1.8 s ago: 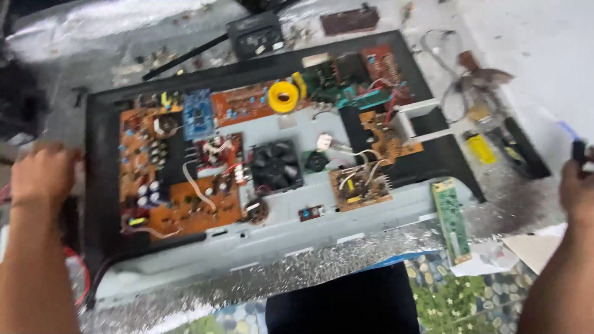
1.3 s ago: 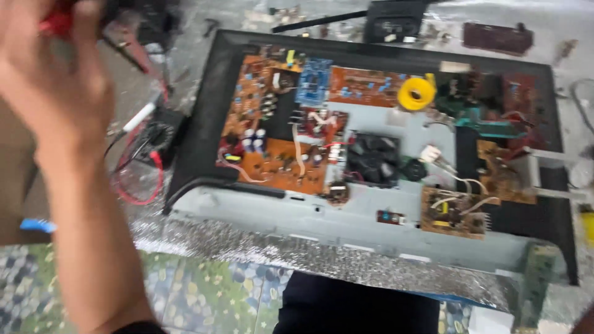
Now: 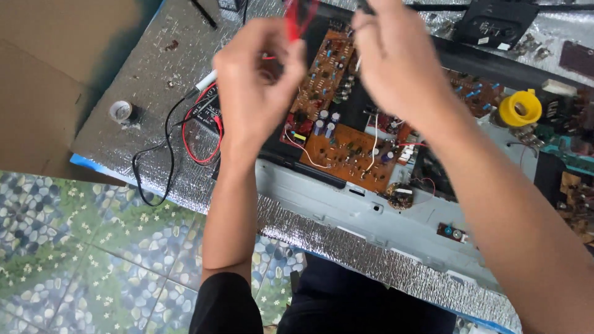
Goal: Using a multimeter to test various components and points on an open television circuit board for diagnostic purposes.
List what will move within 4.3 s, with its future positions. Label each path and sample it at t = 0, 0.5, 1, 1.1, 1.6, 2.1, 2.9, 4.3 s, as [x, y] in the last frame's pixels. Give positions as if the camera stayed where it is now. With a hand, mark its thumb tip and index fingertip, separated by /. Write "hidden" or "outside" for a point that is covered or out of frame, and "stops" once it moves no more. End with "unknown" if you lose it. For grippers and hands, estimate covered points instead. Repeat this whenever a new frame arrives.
red multimeter probe: [293, 26] [284, 97] [298, 99] [299, 99] [300, 100] [225, 66] [295, 77] [357, 20]
black multimeter probe: [365, 7] [317, 80] [323, 86] [323, 86] [322, 87] [355, 1] [263, 81] [333, 30]
left hand: [298, 54]/[294, 38] [288, 94]/[276, 81] [305, 106]/[297, 96] [307, 107]/[299, 95] [308, 107]/[299, 95] [222, 67]/[206, 57] [296, 97]/[282, 103] [336, 27]/[326, 24]
right hand: [362, 18]/[345, 8] [316, 96]/[314, 80] [319, 102]/[321, 90] [320, 102]/[321, 91] [319, 103]/[320, 92] [352, 18]/outside [277, 86]/[267, 84] [358, 17]/[356, 11]

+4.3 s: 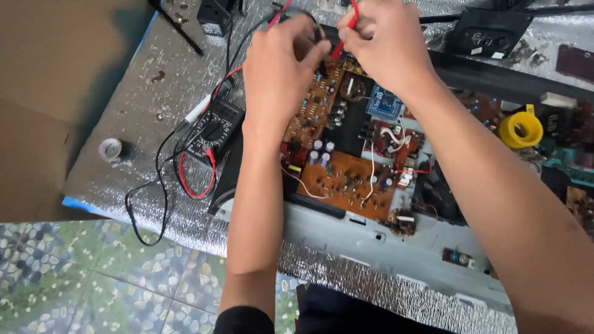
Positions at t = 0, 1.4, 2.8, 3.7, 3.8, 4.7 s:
red multimeter probe: [345, 37] [376, 42] [363, 59] [360, 68] stops
black multimeter probe: [320, 51] [340, 51] [339, 57] [342, 63] [342, 63] [341, 53]
left hand: [324, 48]/[312, 46] [343, 61]/[329, 62] [340, 63]/[331, 67] [346, 70]/[336, 74] [345, 71]/[336, 74] [344, 64]/[333, 64]
right hand: [346, 34]/[343, 28] [375, 40]/[374, 32] [364, 50]/[364, 46] [363, 57]/[363, 52] [362, 60]/[361, 54] [361, 64]/[360, 57]

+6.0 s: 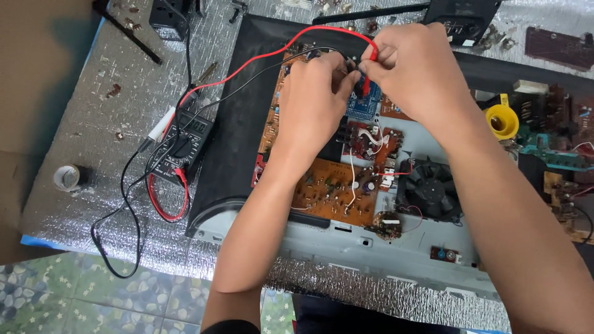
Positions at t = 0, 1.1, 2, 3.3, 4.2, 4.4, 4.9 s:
red multimeter probe: [369, 74] [396, 96] [388, 100] [391, 103] [392, 101] [392, 100] [419, 143]
black multimeter probe: [353, 76] [370, 99] [369, 99] [371, 103] [371, 103] [371, 101] hidden
left hand: [352, 78]/[344, 81] [368, 84]/[351, 95] [371, 95]/[356, 99] [365, 90]/[358, 94] [366, 91]/[359, 97] [365, 89]/[358, 100] [350, 94]/[322, 123]
right hand: [371, 66]/[375, 67] [394, 90]/[402, 81] [390, 94]/[397, 87] [396, 89]/[397, 96] [396, 90]/[401, 97] [396, 92]/[402, 94] [426, 132]/[436, 121]

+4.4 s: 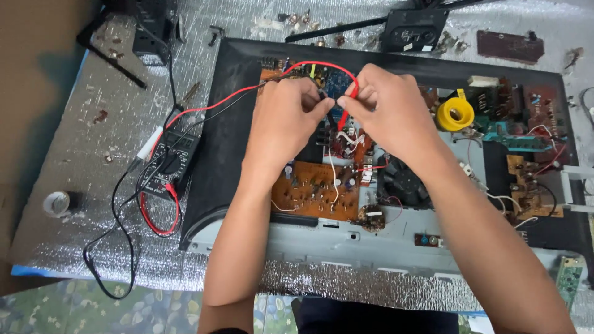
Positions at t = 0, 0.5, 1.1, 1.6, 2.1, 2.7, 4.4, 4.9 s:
red multimeter probe: [347, 109] [370, 142] [319, 205] [324, 191] [308, 201] [309, 208] [264, 300] [120, 223]
black multimeter probe: [329, 111] hidden hidden hidden hidden [254, 196] [231, 302] [121, 230]
left hand: [322, 101]/[317, 112] [302, 105]/[283, 132] [293, 170]/[268, 182] [282, 178]/[262, 174] [286, 184]/[271, 170] [252, 184]/[240, 201] [254, 287]/[261, 270] [91, 248]/[95, 229]
right hand: [350, 102]/[354, 103] [375, 132]/[381, 122] [325, 210]/[324, 191] [334, 194]/[343, 178] [315, 199]/[324, 187] [318, 202]/[321, 195] [297, 319]/[276, 308] unknown

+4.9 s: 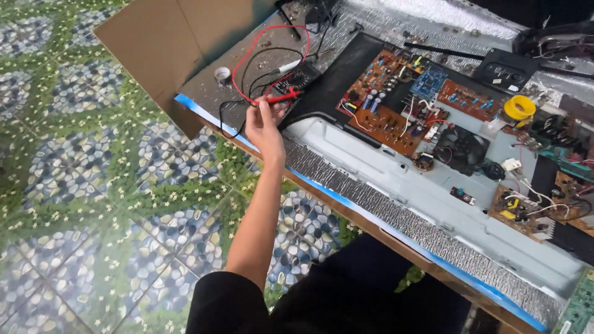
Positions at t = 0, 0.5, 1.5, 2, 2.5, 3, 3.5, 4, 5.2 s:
red multimeter probe: [278, 98] [292, 105] [286, 102] [289, 104] [296, 106] [303, 116] [329, 198] [367, 207] [355, 217]
black multimeter probe: [277, 103] hidden hidden [287, 109] [293, 110] [301, 120] [325, 200] [362, 206] [351, 214]
left hand: [261, 102]/[265, 97] [275, 105]/[280, 102] [268, 104]/[271, 100] [272, 105]/[275, 101] [278, 107]/[283, 103] [280, 115]/[285, 107] [321, 175]/[324, 176] [381, 264]/[375, 243] [410, 275]/[411, 250]

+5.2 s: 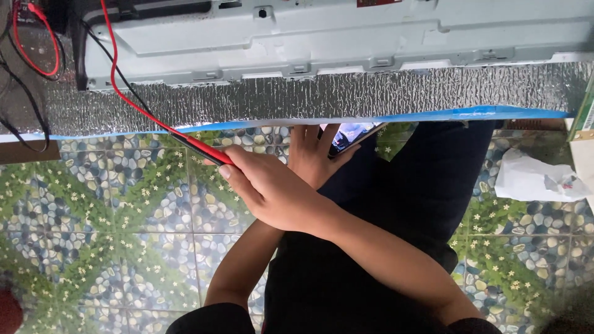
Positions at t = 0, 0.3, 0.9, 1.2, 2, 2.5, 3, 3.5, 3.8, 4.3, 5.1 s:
red multimeter probe: [212, 152] [211, 158] [210, 160] [208, 161] [212, 159] [214, 158] [214, 163] [200, 175] [208, 181] [195, 179] [220, 61]
black multimeter probe: [202, 154] [204, 161] [202, 163] [200, 164] [203, 163] [209, 162] [209, 167] [194, 181] hidden hidden hidden
left hand: [357, 142]/[342, 115] [358, 144]/[349, 116] [353, 143]/[367, 123] [352, 144]/[365, 122] [353, 141]/[346, 106] [354, 136]/[353, 109] [345, 103]/[332, 107] [356, 146]/[353, 121] [309, 175]/[305, 166] [341, 159]/[328, 118] unknown
right hand: [228, 167]/[221, 174] [228, 173]/[221, 178] [227, 175]/[221, 179] [225, 176]/[219, 182] [223, 177]/[219, 184] [231, 174]/[226, 181] [232, 182]/[232, 191] [220, 192]/[219, 203] [223, 203]/[223, 212] [218, 195]/[222, 195] [234, 86]/[238, 102]

